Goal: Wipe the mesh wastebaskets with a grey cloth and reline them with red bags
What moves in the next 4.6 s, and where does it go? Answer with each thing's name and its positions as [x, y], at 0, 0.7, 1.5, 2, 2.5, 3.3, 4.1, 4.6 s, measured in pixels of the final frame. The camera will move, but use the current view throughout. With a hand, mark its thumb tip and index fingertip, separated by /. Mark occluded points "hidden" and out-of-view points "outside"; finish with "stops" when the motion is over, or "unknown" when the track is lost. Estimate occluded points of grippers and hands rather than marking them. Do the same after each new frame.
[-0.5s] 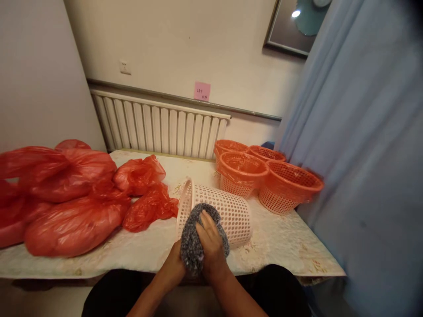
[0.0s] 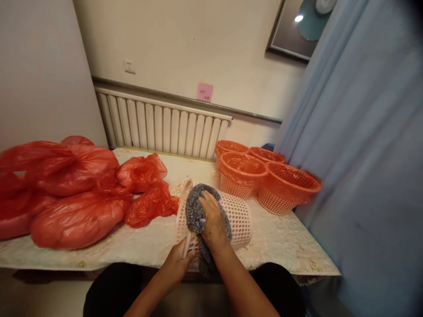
grey cloth: [206, 220] [220, 224] [209, 229] [210, 217] [243, 233] [217, 218] [223, 238] [213, 217]
left hand: [198, 246]/[202, 237] [202, 238]/[203, 223] [202, 244]/[207, 237] [201, 237]/[203, 224] [201, 237]/[204, 224] [201, 237]/[206, 224] [203, 236]/[207, 224] [200, 246]/[205, 234]
right hand: [203, 212]/[197, 198] [221, 208]/[213, 196] [205, 234]/[199, 216] [205, 209]/[199, 194] [245, 207]/[239, 202] [212, 213]/[206, 199] [218, 248]/[218, 228] [209, 207]/[203, 194]

